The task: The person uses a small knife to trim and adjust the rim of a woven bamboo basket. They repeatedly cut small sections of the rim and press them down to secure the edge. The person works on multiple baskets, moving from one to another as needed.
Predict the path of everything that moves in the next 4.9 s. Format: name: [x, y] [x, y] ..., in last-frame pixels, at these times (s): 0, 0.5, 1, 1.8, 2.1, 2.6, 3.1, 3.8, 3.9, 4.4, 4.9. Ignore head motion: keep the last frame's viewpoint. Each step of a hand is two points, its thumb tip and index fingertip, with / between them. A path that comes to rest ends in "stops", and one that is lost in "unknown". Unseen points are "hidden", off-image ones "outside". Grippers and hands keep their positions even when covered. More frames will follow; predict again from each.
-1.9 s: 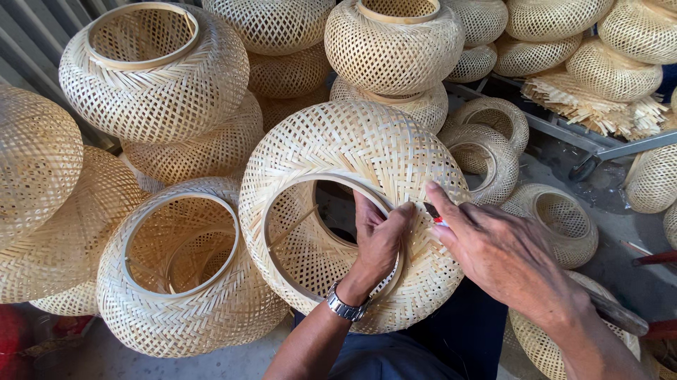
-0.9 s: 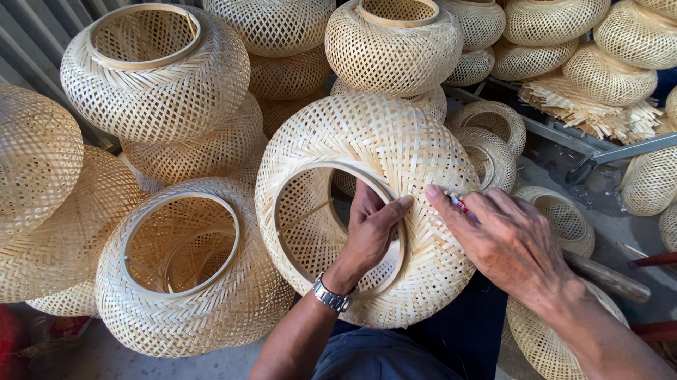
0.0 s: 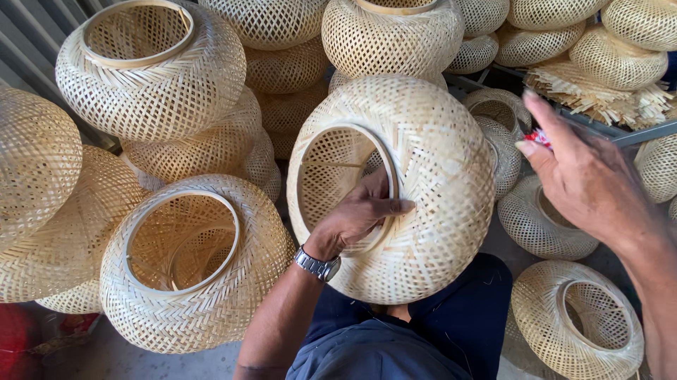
round woven bamboo basket: [390, 190] [367, 199] [371, 220] [365, 211] [362, 213] [362, 213] [363, 217] [364, 227] [366, 224] [384, 182] [375, 194]
small knife with red and white grip: [537, 139] [488, 206] [474, 214] [427, 219] [422, 215] [433, 213] [444, 218] [516, 218] [518, 223] [488, 246] [478, 237]
left hand: [413, 208]/[420, 181] [410, 198]/[394, 156] [386, 190]/[373, 169] [396, 212]/[377, 175] [400, 213]/[379, 177] [401, 215]/[381, 180] [401, 216]/[385, 182] [390, 205]/[371, 174] [397, 199]/[376, 168] [415, 207]/[403, 168] [411, 212]/[397, 174]
right hand: [521, 152]/[524, 113] [486, 218]/[478, 191] [469, 226]/[460, 185] [429, 239]/[422, 191] [432, 237]/[411, 191] [434, 240]/[411, 194] [442, 236]/[411, 197] [483, 221]/[502, 183] [498, 227]/[506, 196] [456, 248]/[480, 205] [478, 235]/[480, 205]

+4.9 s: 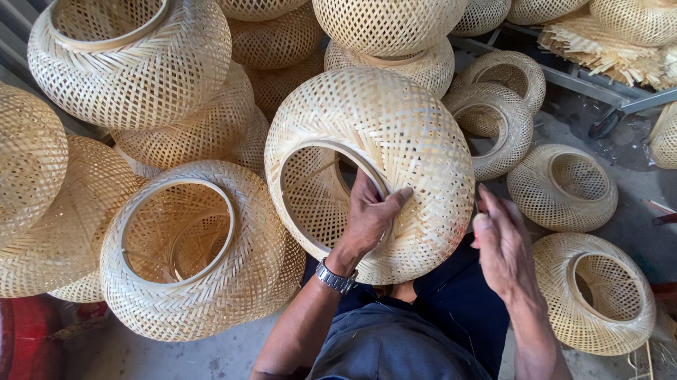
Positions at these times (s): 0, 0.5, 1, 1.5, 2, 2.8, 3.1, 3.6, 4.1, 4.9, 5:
round woven bamboo basket: [369, 175] [383, 176] [381, 157] [381, 170] [384, 168] [385, 170] [384, 169] [382, 174] [386, 181] [370, 159] [372, 157]
small knife with red and white grip: [481, 216] [517, 198] [492, 191] [488, 215] [493, 241] [443, 241] [442, 240] [437, 240] [459, 239] [520, 201] [514, 195]
left hand: [407, 193]/[392, 153] [406, 180]/[394, 148] [426, 217]/[422, 177] [343, 171]/[365, 158] [384, 150]/[389, 140] [395, 167]/[394, 158] [393, 168]/[392, 158] [396, 167]/[389, 145] [425, 192]/[397, 160] [407, 201]/[386, 144] [404, 204]/[389, 146]
right hand: [480, 214]/[483, 182] [491, 203]/[505, 157] [456, 209]/[496, 139] [449, 220]/[487, 165] [458, 239]/[490, 195] [418, 243]/[440, 182] [418, 243]/[436, 184] [413, 248]/[427, 186] [439, 243]/[446, 177] [486, 203]/[503, 162] [475, 197]/[496, 157]

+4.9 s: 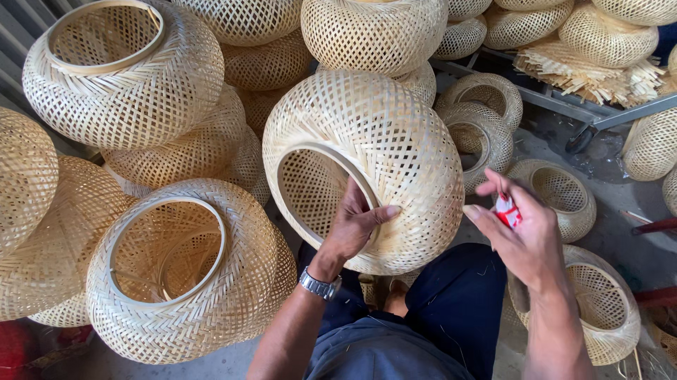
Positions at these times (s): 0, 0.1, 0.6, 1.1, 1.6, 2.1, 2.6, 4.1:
round woven bamboo basket: [363, 172] [365, 170] [366, 180] [377, 191] [381, 181] [387, 190] [388, 208] [348, 181]
small knife with red and white grip: [507, 211] [500, 205] [470, 206] [479, 234] [470, 272] [477, 241] [467, 282] [406, 290]
left hand: [399, 213]/[378, 158] [396, 215]/[381, 160] [399, 230]/[393, 178] [332, 149]/[346, 166] [393, 160]/[392, 156] [397, 219]/[380, 177] [321, 167]/[334, 183] [337, 179]/[338, 171]
right hand: [475, 214]/[490, 175] [464, 208]/[483, 170] [433, 217]/[465, 167] [443, 239]/[476, 190] [441, 270]/[460, 233] [444, 247]/[486, 198] [425, 287]/[481, 236] [390, 296]/[401, 296]

